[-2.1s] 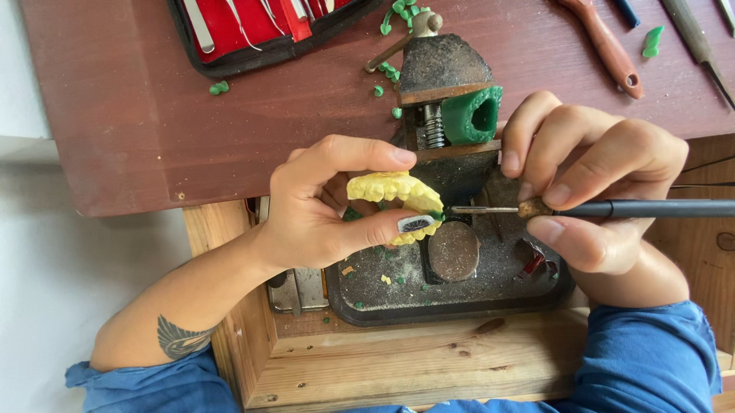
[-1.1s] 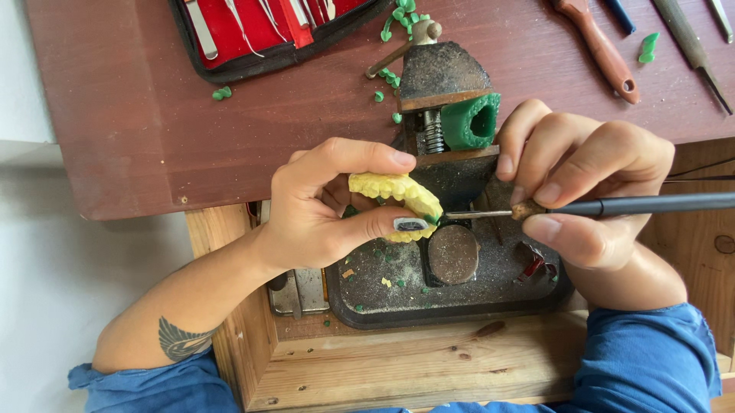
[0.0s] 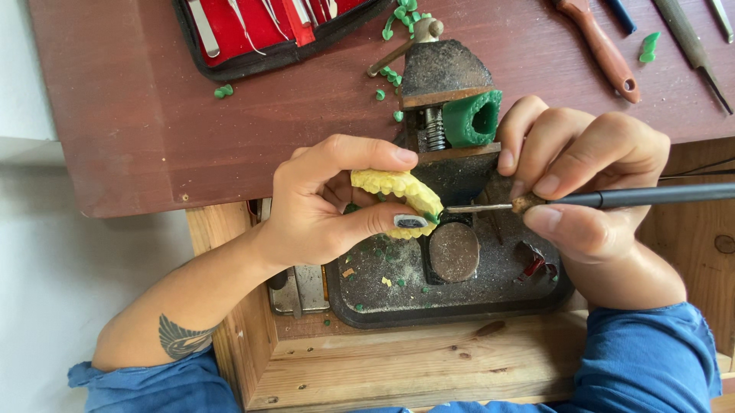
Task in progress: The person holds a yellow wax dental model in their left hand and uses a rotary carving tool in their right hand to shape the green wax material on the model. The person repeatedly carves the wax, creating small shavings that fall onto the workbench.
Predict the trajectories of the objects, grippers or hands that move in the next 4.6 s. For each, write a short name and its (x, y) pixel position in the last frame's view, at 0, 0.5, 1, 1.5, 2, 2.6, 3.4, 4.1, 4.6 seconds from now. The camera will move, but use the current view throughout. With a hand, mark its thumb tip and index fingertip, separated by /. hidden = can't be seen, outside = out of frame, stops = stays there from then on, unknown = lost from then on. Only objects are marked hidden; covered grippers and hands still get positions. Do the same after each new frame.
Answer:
gray-handled wax carving pen: (589, 201) (589, 201) (591, 199) (591, 198) (592, 197) (606, 178) (614, 121) stops
right hand: (531, 211)/(555, 190) (528, 213)/(552, 191) (530, 209)/(555, 188) (527, 208)/(555, 191) (530, 209)/(555, 188) (554, 198)/(571, 169) (582, 133)/(601, 103) stops

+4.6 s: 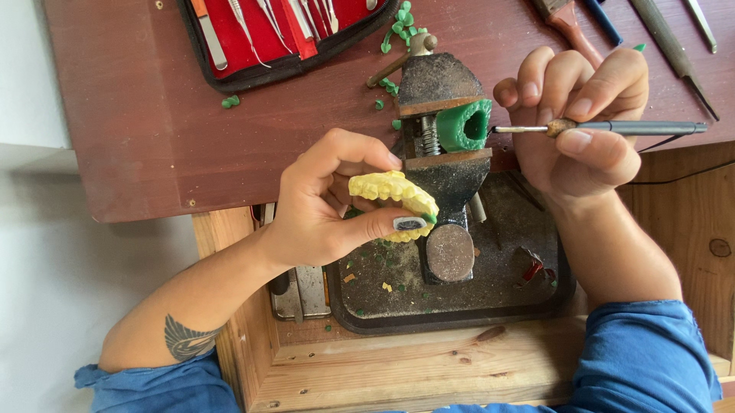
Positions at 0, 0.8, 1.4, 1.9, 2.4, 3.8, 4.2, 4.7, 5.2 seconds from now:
gray-handled wax carving pen: (599, 127) (598, 129) (600, 128) (600, 128) (601, 129) (596, 193) (583, 209) (576, 214) (575, 213)
right hand: (565, 139)/(587, 112) (565, 138)/(586, 111) (565, 139)/(587, 112) (566, 138)/(587, 111) (566, 139)/(588, 112) (542, 213)/(566, 188) (523, 225)/(544, 204) (514, 225)/(542, 208) (516, 226)/(541, 209)

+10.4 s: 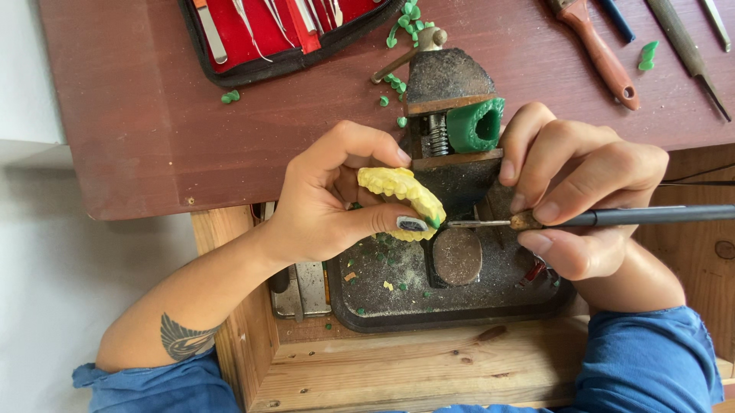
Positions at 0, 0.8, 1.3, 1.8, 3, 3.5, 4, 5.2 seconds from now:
yellow dental model with green wax: (408, 190) (406, 194) (356, 210) (407, 258) (367, 216) (387, 210) (374, 218) (400, 240)
gray-handled wax carving pen: (591, 218) (606, 195) (628, 118) (618, 120) (609, 128) stops
left hand: (407, 218)/(397, 165) (408, 226)/(399, 168) (352, 217)/(338, 202) (394, 230)/(388, 255) (369, 218)/(350, 205) (390, 207)/(380, 208) (361, 212)/(356, 214) (401, 232)/(405, 224)
right hand: (526, 232)/(550, 217) (551, 219)/(578, 193) (600, 131)/(611, 100) (591, 137)/(598, 103) (577, 139)/(595, 111) stops

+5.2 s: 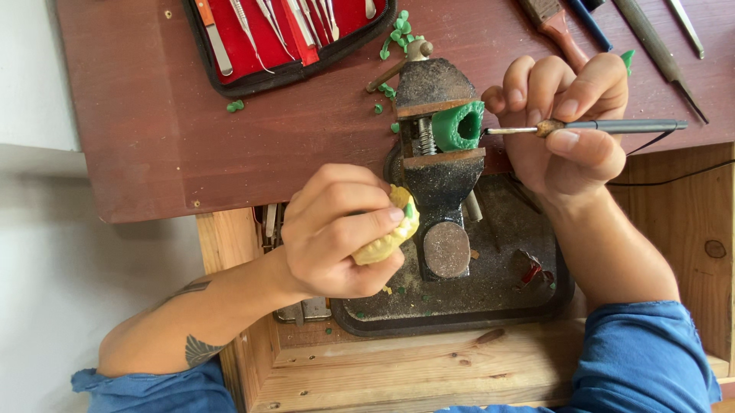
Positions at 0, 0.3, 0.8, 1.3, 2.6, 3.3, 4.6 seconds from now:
yellow dental model with green wax: (393, 233) (401, 243) (408, 248) (401, 244) (399, 236) (384, 229) (382, 229)
gray-handled wax carving pen: (585, 127) (585, 127) (592, 127) (589, 128) (598, 128) (555, 222) (547, 226)
left hand: (394, 226)/(397, 217) (400, 240)/(409, 223) (428, 295)/(417, 230) (390, 276)/(402, 227) (397, 275)/(400, 211) (353, 259)/(397, 208) (352, 256)/(399, 208)
right hand: (553, 139)/(573, 113) (551, 140)/(571, 114) (555, 140)/(575, 114) (555, 140)/(575, 114) (572, 143)/(590, 110) (499, 233)/(524, 221) (496, 238)/(518, 225)

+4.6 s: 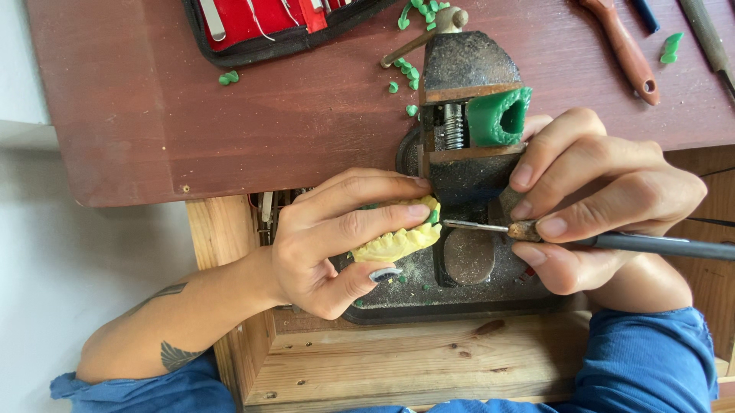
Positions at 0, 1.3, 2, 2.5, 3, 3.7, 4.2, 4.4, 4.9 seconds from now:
yellow dental model with green wax: (401, 236) (402, 238) (409, 243) (408, 242) (410, 242) (409, 243) (409, 243) (408, 246) (420, 239)
gray-handled wax carving pen: (588, 239) (591, 236) (594, 239) (592, 238) (593, 239) (593, 237) (599, 236) (624, 209) (650, 125)
left hand: (367, 269)/(419, 211) (376, 272)/(420, 217) (392, 281)/(428, 229) (388, 281)/(428, 230) (392, 281)/(428, 230) (393, 283)/(428, 230) (392, 282)/(429, 230) (388, 286)/(428, 232) (414, 276)/(421, 230)
right hand: (526, 248)/(553, 234) (528, 240)/(562, 227) (536, 251)/(564, 237) (539, 249)/(566, 235) (534, 250)/(564, 237) (537, 245)/(565, 231) (539, 245)/(565, 228) (575, 225)/(598, 201) (612, 136)/(639, 108)

